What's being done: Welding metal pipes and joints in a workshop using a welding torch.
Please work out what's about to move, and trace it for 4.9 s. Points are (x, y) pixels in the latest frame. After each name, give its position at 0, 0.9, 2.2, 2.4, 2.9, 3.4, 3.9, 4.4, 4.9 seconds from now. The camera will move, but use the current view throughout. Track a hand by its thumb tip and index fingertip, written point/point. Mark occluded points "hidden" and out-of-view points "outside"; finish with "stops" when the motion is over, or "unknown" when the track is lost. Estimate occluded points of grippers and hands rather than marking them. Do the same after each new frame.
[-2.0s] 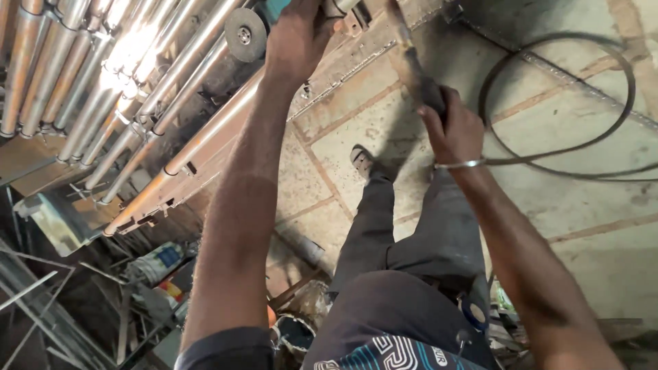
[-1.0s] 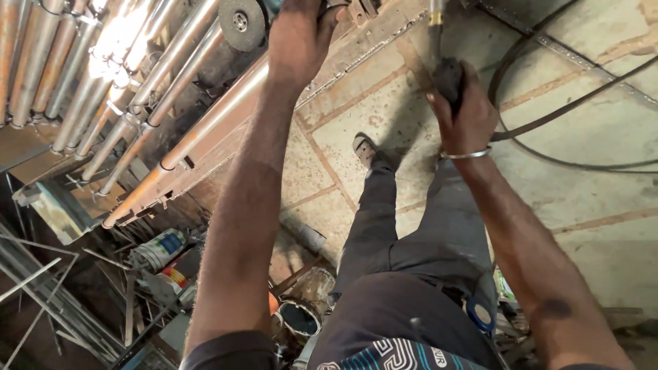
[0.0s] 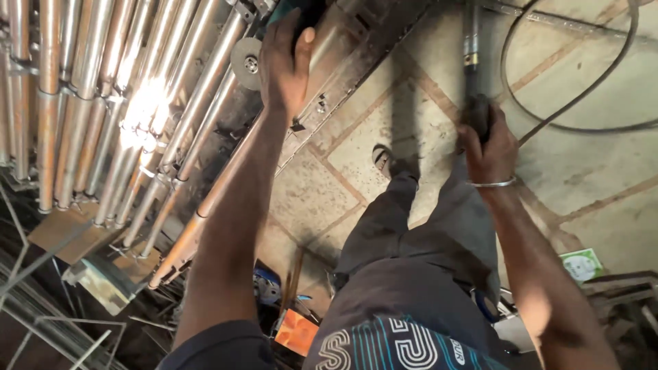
MIG welding torch with black handle: (476, 106) (437, 133) (435, 119) (441, 118) (446, 140) (468, 131) (459, 131) (458, 118) (471, 113)
long rusty steel pipe with collars: (250, 139) (339, 5) (351, 3) (350, 6) (340, 7) (346, 12) (368, 23) (367, 27) (367, 47)
left hand: (309, 32)/(295, 10) (333, 30)/(320, 11) (340, 37)/(329, 16) (344, 38)/(333, 16) (329, 29)/(320, 11) (337, 27)/(325, 2) (360, 41)/(341, 27) (361, 39)/(345, 23) (369, 72)/(345, 44)
right hand: (465, 125)/(491, 99) (435, 153)/(454, 121) (430, 142)/(449, 108) (434, 141)/(456, 105) (442, 161)/(463, 131) (460, 153)/(487, 123) (452, 151)/(477, 121) (449, 141)/(475, 109) (459, 139)/(486, 104)

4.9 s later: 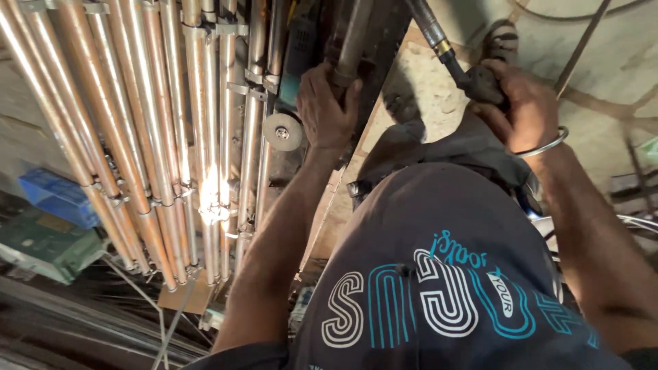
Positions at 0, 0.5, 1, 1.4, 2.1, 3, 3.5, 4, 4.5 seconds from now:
MIG welding torch with black handle: (475, 82) (479, 87) (482, 114) (490, 113) (486, 108) (488, 91) (456, 90) (450, 87) (445, 82)
long rusty steel pipe with collars: (347, 60) (365, 66) (357, 56) (359, 60) (350, 60) (346, 54) (342, 56) (339, 53) (334, 50)
left hand: (357, 82)/(327, 66) (365, 94)/(339, 77) (356, 86)/(338, 69) (357, 85)/(338, 69) (348, 82)/(332, 68) (346, 77)/(332, 63) (340, 81)/(330, 65) (340, 77)/(327, 63) (336, 74)/(324, 60)
right hand: (473, 112)/(488, 68) (481, 112)/(495, 61) (485, 137)/(492, 96) (491, 136)/(505, 94) (486, 131)/(499, 86) (492, 112)/(505, 79) (475, 108)/(482, 114) (462, 100)/(473, 120) (459, 94)/(469, 117)

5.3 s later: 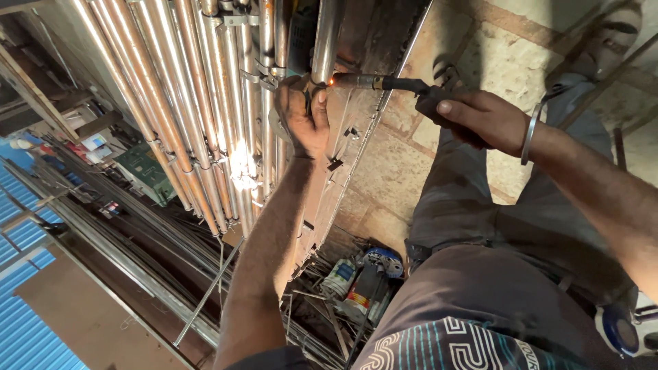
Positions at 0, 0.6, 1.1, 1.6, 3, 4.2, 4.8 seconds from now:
MIG welding torch with black handle: (429, 98) (591, 98) outside (486, 103) (451, 121) (443, 124) (446, 112)
long rusty steel pipe with collars: (322, 67) (336, 61) (367, 86) (358, 85) (337, 86) (335, 79) (328, 83)
left hand: (322, 89)/(313, 77) (333, 88)/(324, 87) (360, 107)/(353, 103) (353, 111)/(342, 104) (336, 105)/(323, 94) (335, 106)/(327, 101) (327, 106)/(315, 96)
right hand: (443, 105)/(444, 126) outside outside (485, 121)/(505, 118) (470, 132)/(464, 155) (451, 133)/(461, 157) (466, 126)/(454, 139)

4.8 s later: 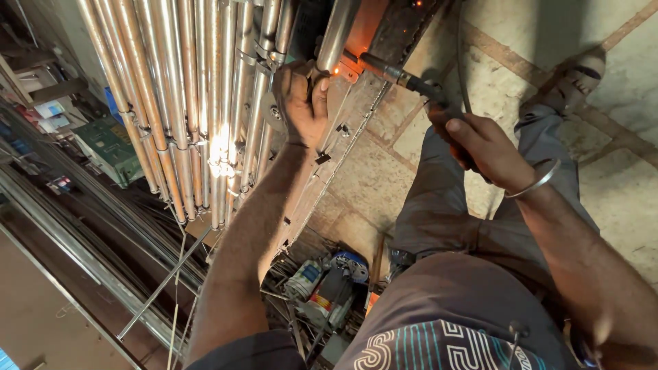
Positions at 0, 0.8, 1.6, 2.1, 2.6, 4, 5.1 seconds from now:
MIG welding torch with black handle: (437, 105) (431, 111) (465, 110) (608, 117) (568, 135) (446, 73) (385, 59)
long rusty steel pipe with collars: (329, 56) (339, 53) (356, 49) (283, 187) (294, 161) (330, 154) (334, 155)
left hand: (324, 78)/(314, 66) (334, 74)/(323, 63) (351, 71)/(343, 57) (356, 77)/(344, 61) (357, 62)/(351, 55) (379, 115)/(358, 93) (382, 122)/(360, 98)
right hand: (453, 121)/(440, 134) (442, 124)/(444, 147) (477, 120)/(458, 127) (627, 138)/(578, 127) (581, 156)/(551, 136) (440, 95)/(466, 85) (386, 89)/(412, 58)

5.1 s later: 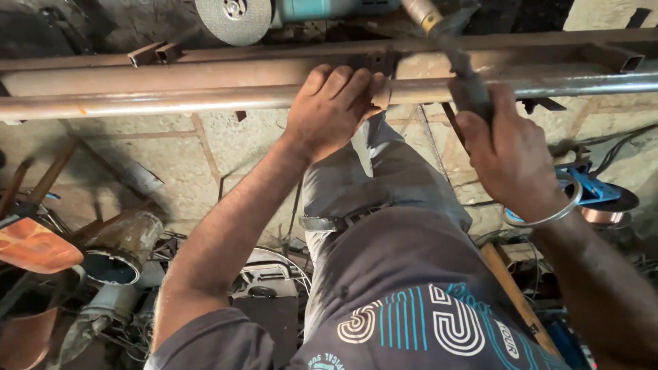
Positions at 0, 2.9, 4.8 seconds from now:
MIG welding torch with black handle: (468, 87) (395, 145) hidden
long rusty steel pipe with collars: (278, 98) (351, 5) (371, 130)
left hand: (376, 113)/(380, 74) (253, 76)/(248, 64) (289, 212)/(288, 215)
right hand: (460, 118)/(479, 107) (399, 163)/(409, 143) unknown

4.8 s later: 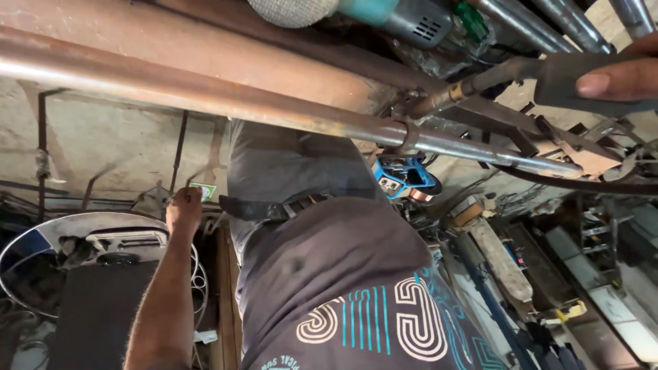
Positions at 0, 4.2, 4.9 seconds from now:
left hand: (199, 188)/(194, 190) (190, 188)/(186, 177) (186, 165)/(187, 158)

